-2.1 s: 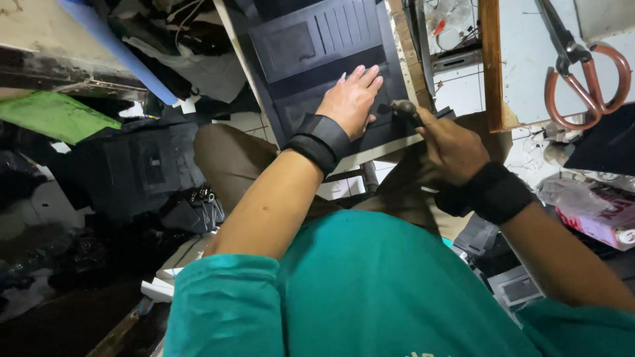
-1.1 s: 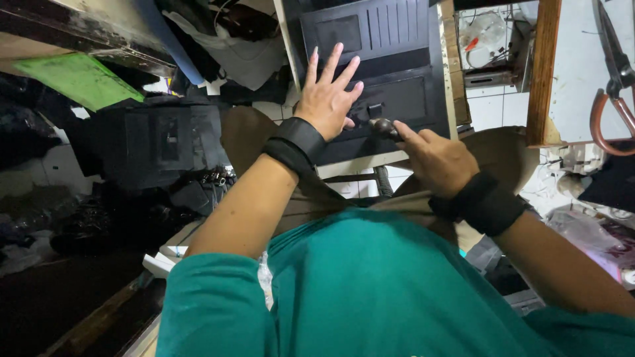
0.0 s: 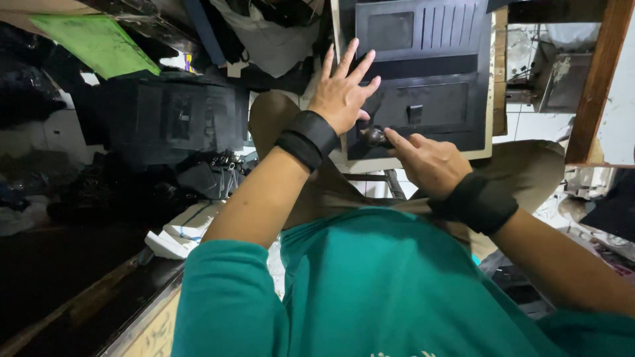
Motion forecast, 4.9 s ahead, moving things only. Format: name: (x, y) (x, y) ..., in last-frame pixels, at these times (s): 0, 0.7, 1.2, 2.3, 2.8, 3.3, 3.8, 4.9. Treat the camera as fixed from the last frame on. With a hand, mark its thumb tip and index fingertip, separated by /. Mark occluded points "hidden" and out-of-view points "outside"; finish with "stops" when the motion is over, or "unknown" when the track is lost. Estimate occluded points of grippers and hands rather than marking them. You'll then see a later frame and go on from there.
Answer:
metal hammer with dark handle: (379, 138) (362, 97) (364, 80) (629, 168) outside hidden hidden hidden
left hand: (365, 120)/(379, 80) (358, 159)/(359, 133) (360, 154)/(355, 138) (351, 106)/(347, 94) (361, 109)/(342, 90) (364, 93)/(338, 88) (353, 97)/(342, 84) (368, 121)/(365, 102)
right hand: (396, 155)/(388, 130) (380, 111)/(374, 89) (373, 97)/(371, 77) (629, 189)/outside outside outside (479, 124)/(488, 106) (470, 125)/(470, 100)

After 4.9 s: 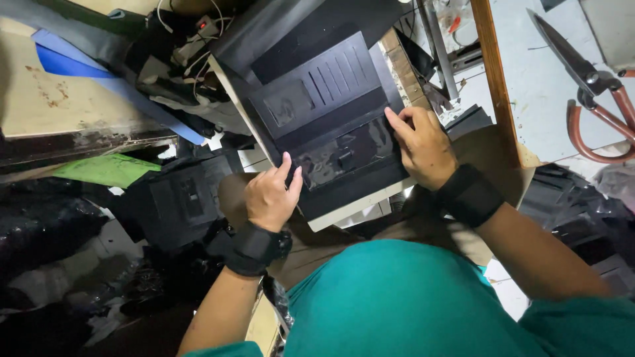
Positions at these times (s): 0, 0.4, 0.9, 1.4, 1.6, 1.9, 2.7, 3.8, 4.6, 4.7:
black organizer panel with card slots and clear pocket: (322, 111) (322, 109) (326, 114) (322, 115) (320, 113) (322, 108) (326, 121) (329, 103) (258, 156) (232, 190)
left hand: (299, 171)/(289, 155) (297, 170)/(288, 154) (300, 168)/(286, 170) (296, 166)/(287, 173) (294, 166)/(286, 172) (292, 167)/(283, 174) (311, 189)/(293, 154) (283, 128)/(258, 120) (249, 183)/(233, 164) (220, 208)/(195, 187)
right hand: (398, 133)/(386, 112) (399, 137)/(382, 114) (399, 135)/(397, 108) (397, 137)/(389, 112) (393, 138)/(386, 114) (388, 136)/(383, 109) (397, 138)/(388, 117) (396, 128)/(392, 105) (379, 118)/(371, 105) (375, 122)/(368, 108)

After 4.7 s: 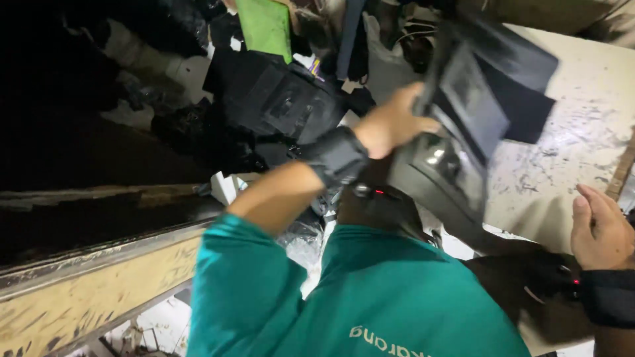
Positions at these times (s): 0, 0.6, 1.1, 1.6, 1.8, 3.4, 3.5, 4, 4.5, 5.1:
black organizer panel with card slots and clear pocket: (471, 124) (248, 47) (205, 55) hidden hidden hidden hidden hidden hidden hidden
black panel with card slots and fabric flap: hidden hidden hidden hidden hidden outside outside outside outside (606, 220)
left hand: (437, 124)/(424, 92) (186, 13)/(159, 12) (182, 62)/(154, 65) (293, 98)/(286, 101) (380, 90)/(379, 88) unknown
right hand: (582, 198)/(580, 186) (570, 201)/(571, 189) (583, 202)/(580, 190) (584, 274)/(589, 256) outside outside outside outside outside outside

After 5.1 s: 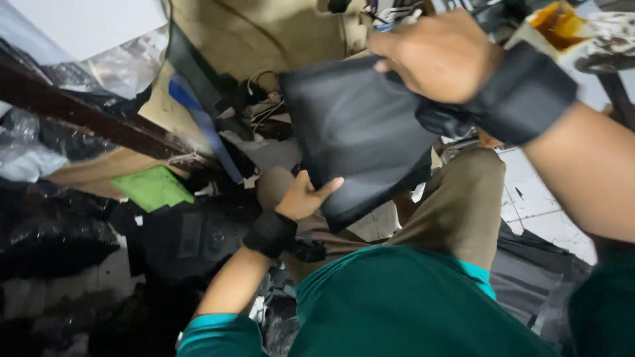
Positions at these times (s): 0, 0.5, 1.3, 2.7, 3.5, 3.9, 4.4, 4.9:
black panel with card slots and fabric flap: (362, 134) (359, 136) (369, 132) (357, 128) (387, 131) (375, 132) (376, 149) (378, 147)
large scissors with orange handles: (516, 117) (516, 117) (516, 117) (516, 117) (565, 99) (507, 108) (428, 125) (425, 123)
left hand: (342, 180)/(339, 154) (335, 170)/(327, 170) (360, 171)/(361, 169) (301, 134)/(291, 140) (337, 171)/(331, 187) (371, 112)/(368, 107) (390, 108)/(387, 105) (385, 106)/(381, 109)
right hand: (383, 64)/(393, 57) (409, 163)/(408, 148) (422, 166)/(420, 159) (437, 130)/(434, 125) (565, 134)/(574, 107) (507, 145)/(515, 119) (428, 160)/(429, 132) (423, 152)/(425, 128)

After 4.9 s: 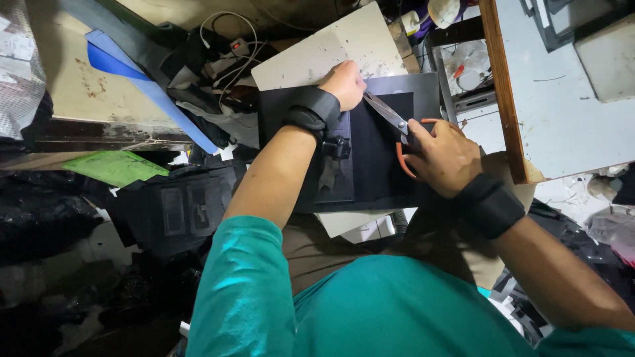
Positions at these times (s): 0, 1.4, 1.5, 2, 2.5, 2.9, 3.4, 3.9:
black panel with card slots and fabric flap: (352, 144) (346, 126) (344, 124) (346, 125) (341, 128) (333, 140) (338, 129) (335, 126)
large scissors with orange handles: (407, 132) (422, 205) (419, 205) (416, 202) (414, 197) (558, 145) (562, 85) (598, 75)
left hand: (357, 85)/(351, 94) (368, 194)/(348, 182) (366, 191)/(349, 182) (359, 184)/(352, 186) (357, 186)/(351, 191) (272, 180)/(258, 182) (291, 140)/(274, 128) (293, 132)/(273, 121)
right hand: (407, 159)/(410, 125) (437, 224)/(423, 197) (428, 219)/(420, 197) (430, 221)/(419, 194) (444, 210)/(423, 191) (547, 170)/(570, 129) (543, 107)/(563, 76) (598, 109)/(624, 80)

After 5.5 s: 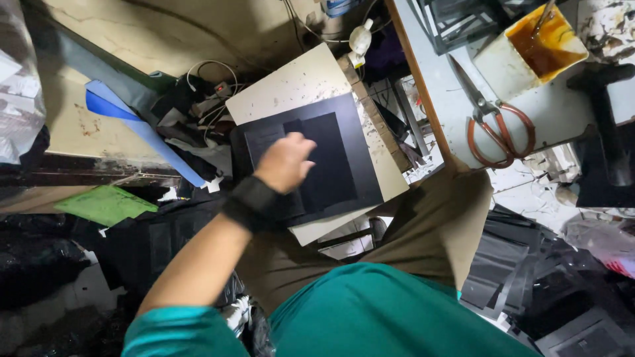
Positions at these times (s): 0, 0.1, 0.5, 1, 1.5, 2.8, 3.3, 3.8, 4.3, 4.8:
black panel with card slots and fabric flap: (310, 164) (311, 161) (303, 165) (306, 163) (307, 164) (304, 169) (303, 166) (302, 163) (293, 162) (304, 165)
small white glue applicator: hidden hidden (531, 45) (542, 47) (543, 80) (337, 109) (345, 135) (353, 183) (362, 196) (405, 171)
left hand: (307, 167)/(310, 150) (328, 174)/(339, 155) (323, 169)/(344, 159) (315, 170)/(313, 174) (313, 176)/(317, 178) (308, 180)/(309, 186) (313, 179)/(311, 184) (315, 181)/(312, 181) (319, 183)/(322, 138) (330, 178)/(327, 134)

